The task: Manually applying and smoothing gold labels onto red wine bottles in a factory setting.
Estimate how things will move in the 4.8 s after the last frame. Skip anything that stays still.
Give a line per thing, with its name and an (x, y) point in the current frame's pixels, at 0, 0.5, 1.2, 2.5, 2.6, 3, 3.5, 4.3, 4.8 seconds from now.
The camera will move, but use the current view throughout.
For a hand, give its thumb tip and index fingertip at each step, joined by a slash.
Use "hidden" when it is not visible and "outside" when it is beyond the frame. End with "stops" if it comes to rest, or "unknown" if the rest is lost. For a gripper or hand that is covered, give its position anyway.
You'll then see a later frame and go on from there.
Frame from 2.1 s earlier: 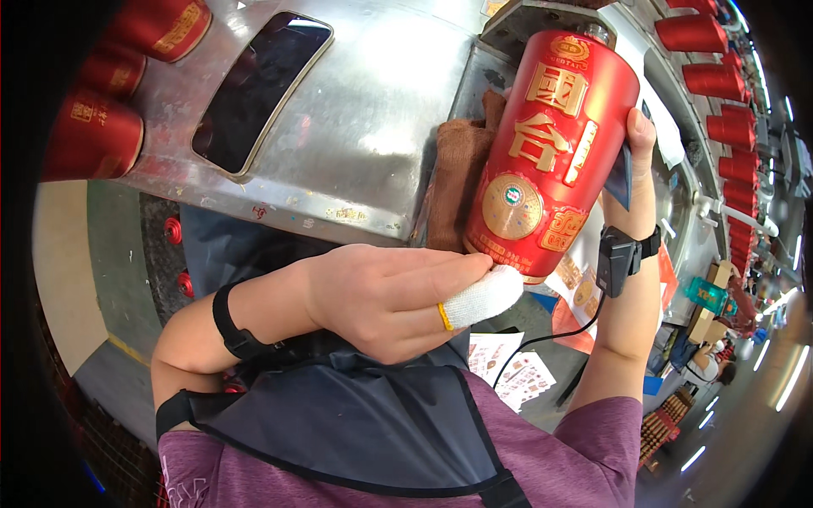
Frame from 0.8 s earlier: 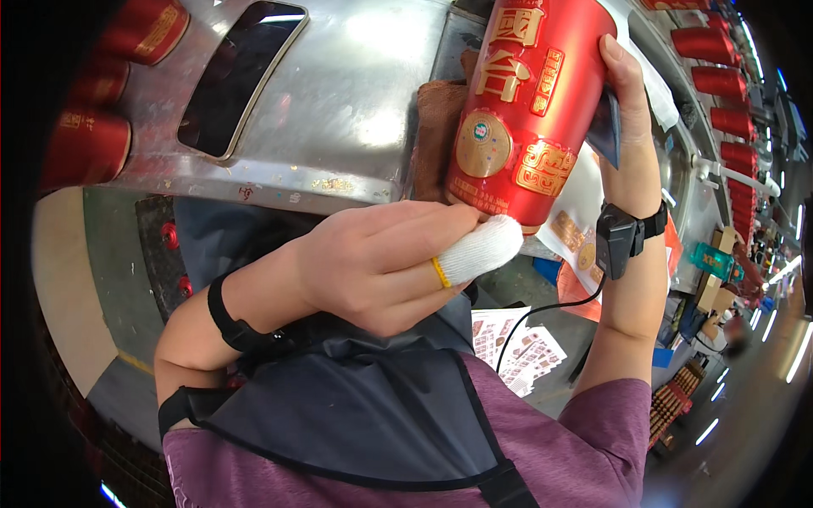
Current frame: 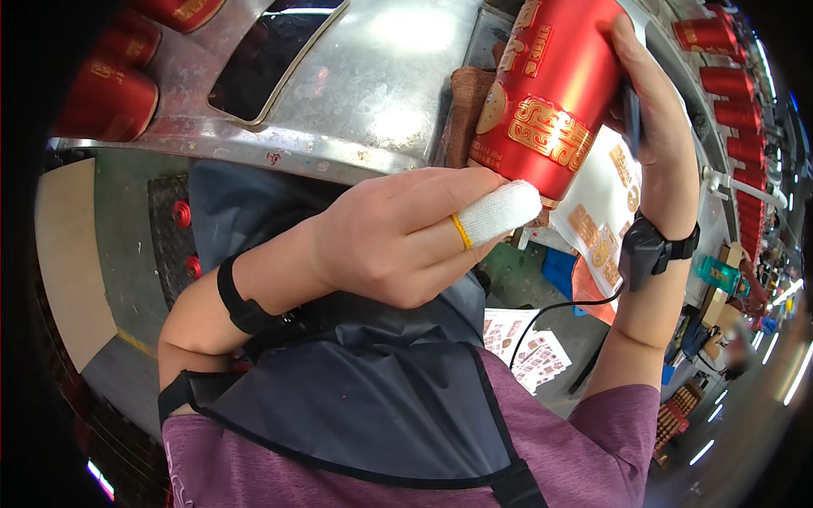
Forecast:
red bottle with gold labels: (549, 86) (553, 89) (547, 104) (557, 113) (557, 113) (560, 118) (560, 120) (549, 111) (550, 118)
dark blue flat squeegee: (631, 119) (633, 122) (628, 124) (607, 116) (610, 118) (622, 130) (619, 132) (625, 127) (628, 135)
left hand: (466, 225)/(501, 214) (476, 221)/(516, 218) (488, 221)/(522, 217) (458, 191)/(506, 194) (454, 199)/(504, 199) (434, 189)/(471, 180) (459, 201)/(512, 204) (462, 204)/(519, 203) (458, 203)/(521, 205)
right hand: (618, 28)/(587, 35) (618, 37)/(588, 49) (592, 22)/outside (578, 17)/(592, 1) (581, 21)/outside (599, 27)/outside (605, 28)/(585, 6) (605, 42)/(580, 44) (592, 7)/(573, 22)

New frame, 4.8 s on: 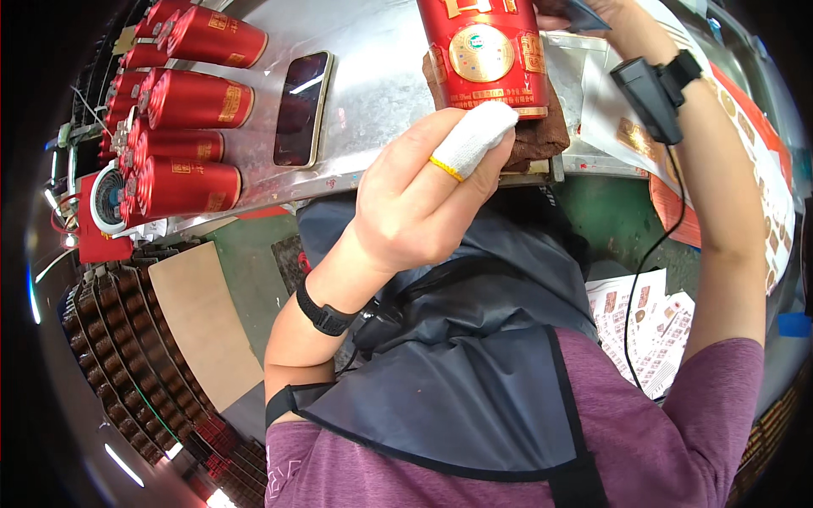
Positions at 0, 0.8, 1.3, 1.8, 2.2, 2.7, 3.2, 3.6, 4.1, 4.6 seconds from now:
dark blue flat squeegee: (582, 15) (546, 25) (556, 17) (579, 12) (568, 18) (579, 18) (589, 14) (554, 13) (549, 17) (562, 10)
left hand: (467, 161)/(503, 133) (455, 158)/(495, 134) (461, 157)/(502, 133) (465, 154)/(507, 135) (461, 153)/(502, 134) (464, 151)/(505, 135) (464, 152)/(505, 136) (463, 153)/(500, 137) (471, 155)/(506, 139) (502, 149)/(542, 141)

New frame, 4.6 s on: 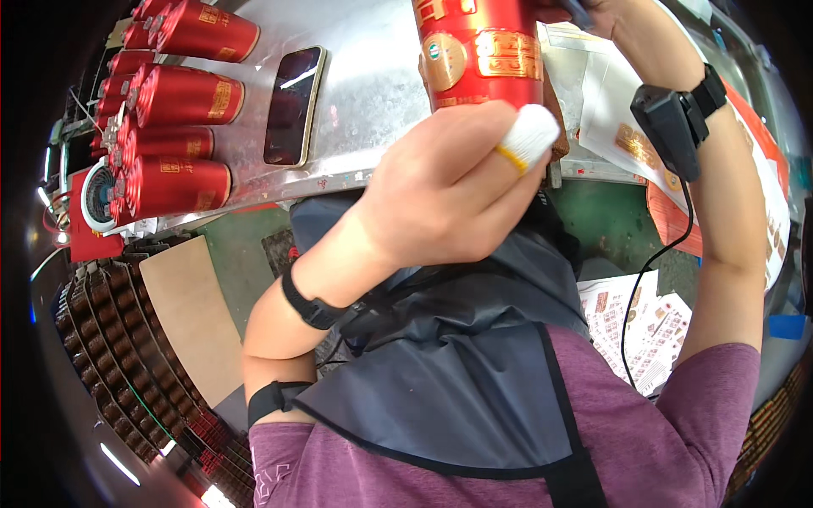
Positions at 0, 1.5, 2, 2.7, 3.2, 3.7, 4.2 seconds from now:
red bottle with gold labels: (480, 48) (479, 30) (479, 37) (484, 47) (482, 31) (478, 31) (490, 16)
dark blue flat squeegee: (573, 13) (574, 67) (562, 69) (564, 67) (572, 63) (570, 62) (603, 59)
left hand: (502, 153)/(545, 147) (432, 145)/(423, 95) (431, 167)/(466, 147) (449, 169)/(499, 145) (412, 175)/(436, 147) (462, 170)/(500, 144) (496, 175)/(526, 145)
right hand: outside (476, 2)/outside outside (502, 42)/outside (478, 16)/outside outside outside

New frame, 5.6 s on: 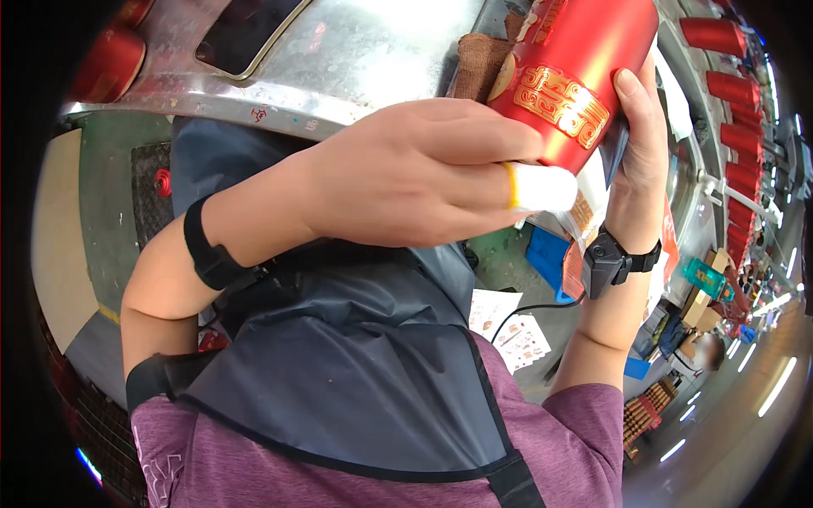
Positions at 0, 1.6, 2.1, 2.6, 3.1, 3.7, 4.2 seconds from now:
red bottle with gold labels: (578, 69) (560, 86) (566, 91) (564, 95) (559, 95) (557, 94) (571, 96)
dark blue flat squeegee: (616, 150) (631, 108) (635, 120) (631, 123) (634, 112) (637, 116) (640, 120)
left hand: (485, 203)/(521, 203) (462, 182)/(521, 182) (425, 172)/(490, 165) (451, 183)/(509, 180) (459, 201)/(517, 189) (440, 189)/(494, 175) (443, 191)/(488, 172)
right hand: (623, 68)/(614, 24) (621, 21)/outside (624, 28)/outside (620, 22)/outside (632, 30)/(607, 9) unknown

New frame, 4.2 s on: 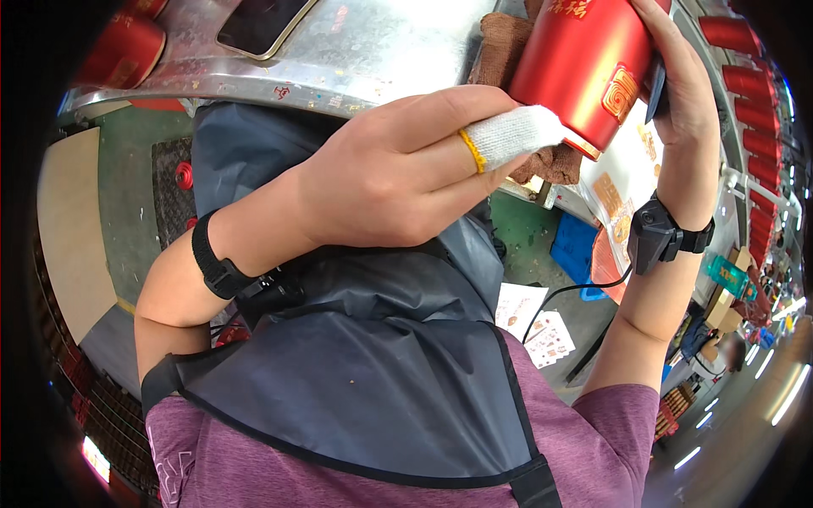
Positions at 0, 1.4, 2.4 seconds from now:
red bottle with gold labels: (586, 66) (576, 75) (562, 63)
left hand: (465, 165)/(510, 143) (467, 154)/(510, 144) (493, 165)/(535, 147)
right hand: (636, 1)/outside outside outside

